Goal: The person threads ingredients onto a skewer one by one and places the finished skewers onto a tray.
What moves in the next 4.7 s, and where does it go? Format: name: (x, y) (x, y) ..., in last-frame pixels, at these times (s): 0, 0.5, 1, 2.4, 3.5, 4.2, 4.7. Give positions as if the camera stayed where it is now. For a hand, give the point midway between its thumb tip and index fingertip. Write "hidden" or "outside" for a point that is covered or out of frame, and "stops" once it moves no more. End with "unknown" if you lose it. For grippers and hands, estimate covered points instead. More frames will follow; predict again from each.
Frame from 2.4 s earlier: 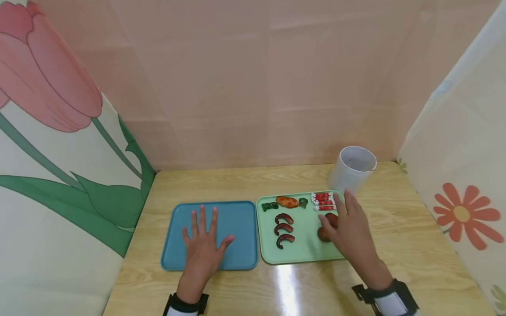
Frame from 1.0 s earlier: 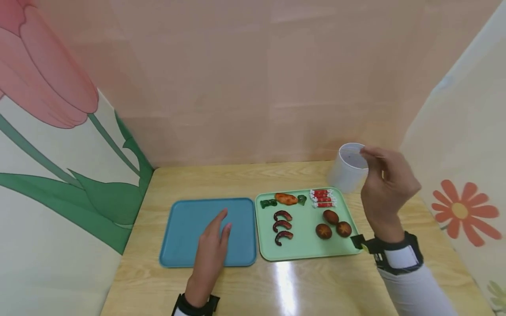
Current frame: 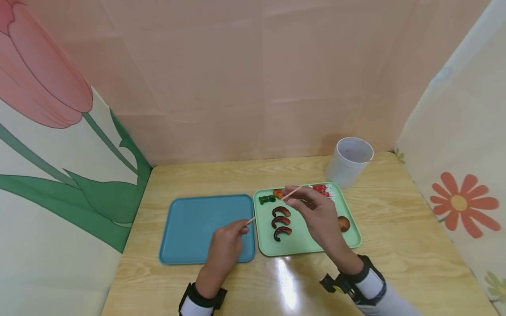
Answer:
wooden skewer: (277, 203) (246, 207) (246, 203) (257, 212) (270, 204) (253, 200) (253, 200)
dark red toy octopus tentacle: (282, 231) (279, 232) (279, 221) (281, 184) (252, 208) (240, 207) (239, 207)
left hand: (260, 224) (244, 226) (242, 226) (249, 230) (257, 227) (246, 225) (245, 225)
right hand: (299, 200) (295, 228) (294, 221) (299, 183) (268, 212) (292, 220) (291, 218)

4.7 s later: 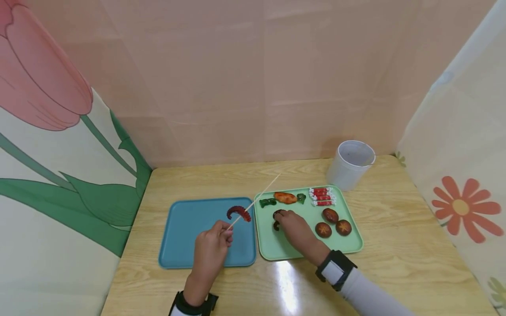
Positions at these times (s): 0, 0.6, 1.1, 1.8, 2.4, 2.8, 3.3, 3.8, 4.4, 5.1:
wooden skewer: (253, 204) (258, 210) (260, 211) (260, 212) (266, 208) (253, 205) (252, 208) (252, 209) (256, 208) (257, 209)
dark red toy octopus tentacle: (239, 211) (244, 214) (244, 215) (245, 214) (251, 212) (238, 208) (238, 212) stops
dark red toy octopus tentacle: (277, 225) (288, 180) (288, 181) (283, 187) (264, 202) (253, 199) (252, 203) stops
dark red toy octopus tentacle: (277, 212) (277, 212) (277, 212) (277, 212) (277, 212) (278, 213) (279, 213) (280, 207) (292, 176) (288, 184)
right hand: (291, 222) (300, 183) (302, 184) (297, 190) (277, 204) (282, 209) (296, 215) (293, 208) (305, 180) (300, 186)

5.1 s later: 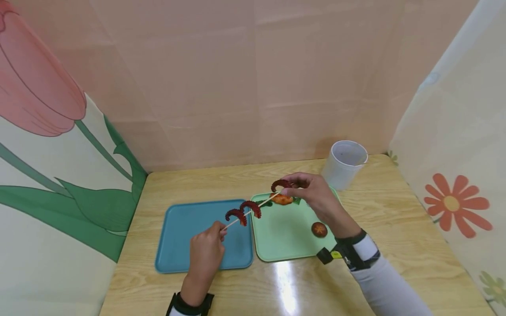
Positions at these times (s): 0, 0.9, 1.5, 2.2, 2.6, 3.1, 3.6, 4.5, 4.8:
wooden skewer: (252, 210) (251, 210) (256, 209) (259, 209) (259, 209) (256, 211) (238, 210) (178, 233) (181, 233)
dark red toy octopus tentacle: (236, 213) (237, 213) (238, 213) (239, 213) (239, 213) (236, 214) (224, 214) (173, 235) (176, 236)
dark red toy octopus tentacle: (251, 205) (251, 205) (252, 205) (253, 204) (253, 204) (251, 205) (236, 203) (177, 224) (181, 224)
dark red toy octopus tentacle: (281, 183) (279, 181) (281, 181) (277, 184) (271, 189) (266, 192) (247, 193) (180, 213) (184, 213)
left hand: (236, 230) (235, 230) (236, 230) (237, 230) (237, 230) (236, 232) (224, 233) (182, 256) (182, 258)
right hand: (294, 186) (295, 183) (297, 180) (292, 186) (287, 192) (281, 196) (281, 197) (300, 204) (303, 206)

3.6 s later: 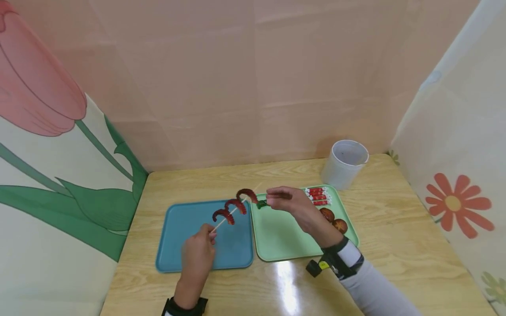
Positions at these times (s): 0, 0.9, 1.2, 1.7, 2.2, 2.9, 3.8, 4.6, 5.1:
wooden skewer: (233, 211) (176, 233) (178, 233) stops
wooden skewer: hidden hidden hidden hidden (358, 164) (378, 147) (282, 204) (259, 205) (259, 205)
dark red toy octopus tentacle: (224, 213) (173, 235) (176, 236) stops
dark red toy octopus tentacle: (236, 203) (177, 224) (180, 224) stops
dark red toy octopus tentacle: (247, 193) (180, 212) (184, 213) stops
left hand: (224, 233) (182, 255) (182, 258) (182, 259) (186, 248) (202, 216) (267, 219) (246, 226) (246, 227)
right hand: (281, 197) (300, 203) (303, 205) (341, 181) (376, 162) (407, 142) (312, 197) (334, 214) (333, 214)

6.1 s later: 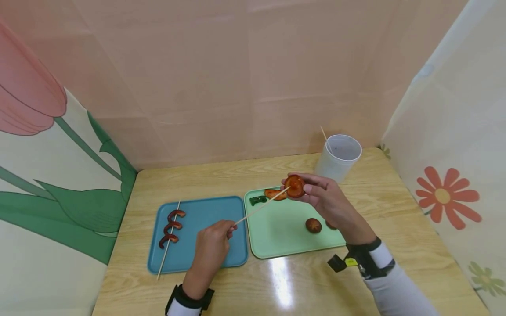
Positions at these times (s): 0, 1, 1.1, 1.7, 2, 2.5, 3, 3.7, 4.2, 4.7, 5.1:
brown toy mushroom: (294, 186) (290, 187) (287, 187) (286, 185) (288, 185) (284, 188) (283, 187) (284, 187) (263, 204) (261, 205) (259, 207)
right hand: (308, 181) (302, 183) (301, 183) (300, 179) (302, 179) (297, 183) (297, 183) (291, 190) (274, 206) (271, 209) (268, 212)

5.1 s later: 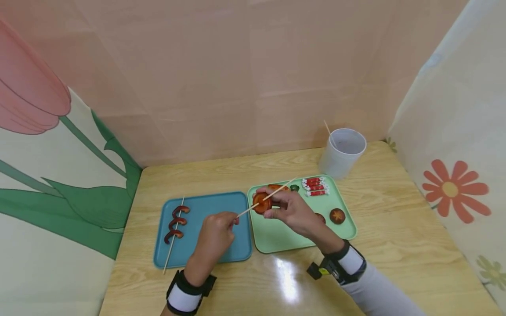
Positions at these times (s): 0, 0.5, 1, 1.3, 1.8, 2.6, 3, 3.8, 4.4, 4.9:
wooden skewer: (265, 199) (274, 194) (260, 198) (256, 200) (255, 200) (259, 199) (259, 201) (263, 198) (267, 197) (257, 199)
brown toy mushroom: (262, 203) (255, 208) (244, 211) (240, 214) (239, 213) (242, 212) (242, 215) (246, 212) (249, 210) (242, 211)
brown toy mushroom: (320, 218) (320, 218) (315, 220) (313, 222) (313, 215) (292, 194) (293, 179) (285, 183) (263, 200) (255, 200)
right hand: (271, 208) (270, 206) (323, 220) (327, 225) (323, 222) (304, 197) (309, 175) (300, 179) (280, 196) (307, 203)

